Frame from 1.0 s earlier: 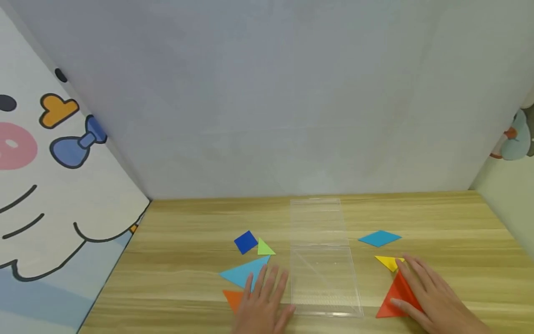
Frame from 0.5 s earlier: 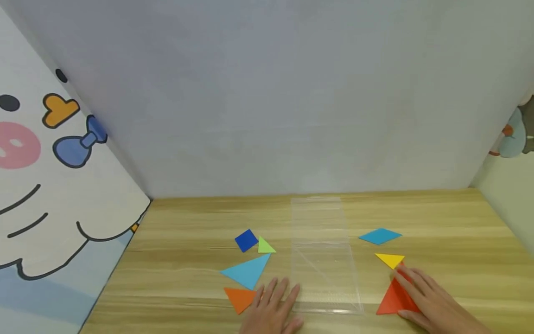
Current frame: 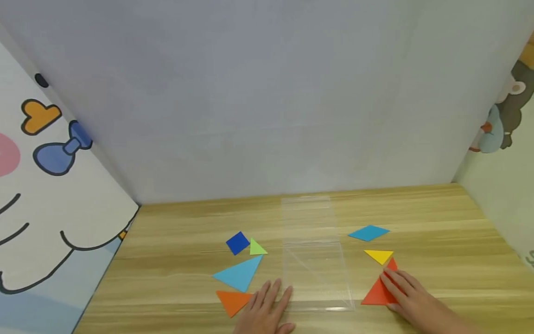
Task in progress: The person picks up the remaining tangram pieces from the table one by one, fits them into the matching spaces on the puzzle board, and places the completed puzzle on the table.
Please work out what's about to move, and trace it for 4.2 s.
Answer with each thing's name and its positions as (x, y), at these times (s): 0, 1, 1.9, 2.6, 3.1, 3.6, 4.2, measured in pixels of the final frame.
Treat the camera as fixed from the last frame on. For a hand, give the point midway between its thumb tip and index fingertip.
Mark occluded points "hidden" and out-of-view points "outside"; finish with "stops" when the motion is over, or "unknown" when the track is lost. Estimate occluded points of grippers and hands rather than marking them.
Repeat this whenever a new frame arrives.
right hand: (371, 285) (372, 290) (370, 303) (372, 282) (374, 283) (374, 286) (379, 305)

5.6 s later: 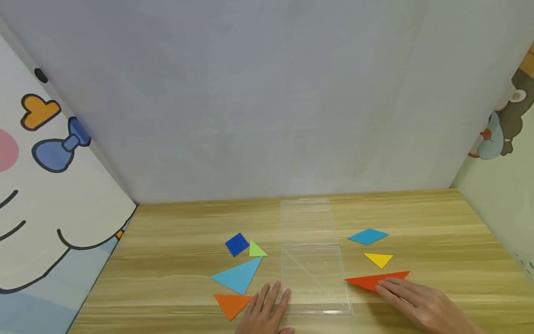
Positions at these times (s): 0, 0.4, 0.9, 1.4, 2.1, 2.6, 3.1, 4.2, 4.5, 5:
large red triangle: (379, 283) (366, 287) (358, 290) (345, 291) (336, 295) (334, 297) (331, 293) (320, 293) (315, 289) (312, 284)
right hand: (372, 306) (367, 309) (359, 308) (344, 308) (332, 311) (326, 311) (326, 309) (312, 308) (308, 301) (315, 285)

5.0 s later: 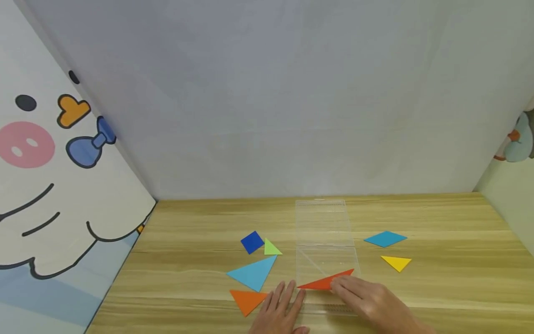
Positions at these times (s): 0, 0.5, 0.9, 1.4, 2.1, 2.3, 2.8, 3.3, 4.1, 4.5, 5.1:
large red triangle: (328, 283) (323, 285) (326, 280) (323, 280) (318, 286) (316, 287) (311, 286) (309, 283) (307, 279) stops
right hand: (331, 285) (330, 287) (334, 279) (333, 279) (325, 282) (321, 285) (314, 285) (309, 279) stops

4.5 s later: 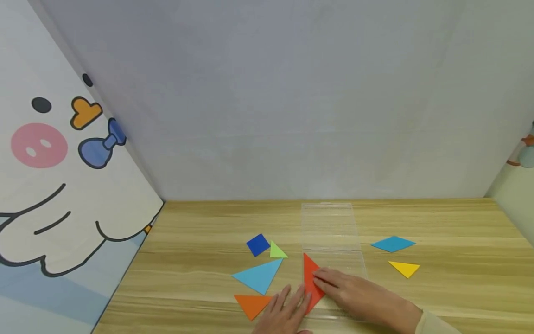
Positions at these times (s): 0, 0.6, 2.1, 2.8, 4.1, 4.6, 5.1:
large light blue triangle: (260, 276) (260, 276) (262, 272) (262, 272) (267, 274) (269, 271) (281, 266)
left hand: (308, 305) (309, 302) (262, 274) (259, 270) (264, 276) (263, 272) (268, 270)
right hand: (314, 281) (317, 283) (335, 286) (341, 288) (341, 288) (340, 286) (340, 281)

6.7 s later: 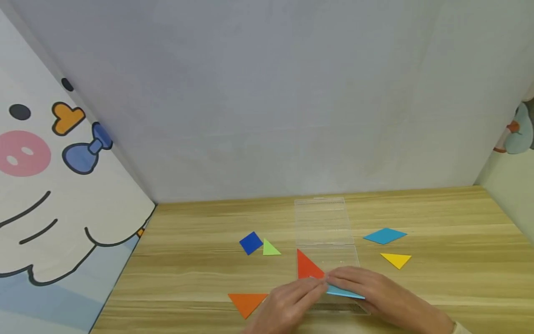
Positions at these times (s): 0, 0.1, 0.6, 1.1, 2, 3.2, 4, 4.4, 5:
large light blue triangle: (334, 290) (331, 289) (333, 294) (328, 299) (332, 298) stops
left hand: (322, 300) (322, 294) (317, 290) (312, 287) (305, 292) (304, 290) (308, 293) (309, 295) (312, 296)
right hand: (331, 277) (331, 277) (333, 286) (332, 303) (323, 311) (315, 310) (323, 301) (329, 294) (333, 294)

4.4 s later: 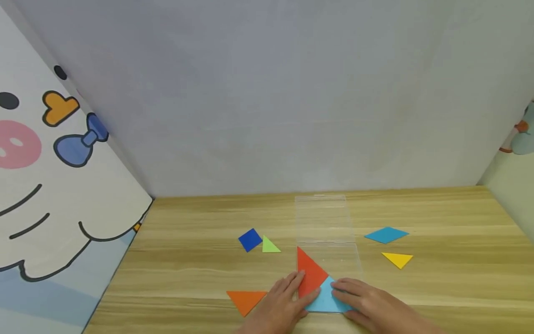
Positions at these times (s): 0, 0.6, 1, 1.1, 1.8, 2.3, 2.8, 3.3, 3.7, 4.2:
right hand: (329, 293) (333, 293) (337, 273) (340, 270) (360, 246) (364, 239) (368, 235) stops

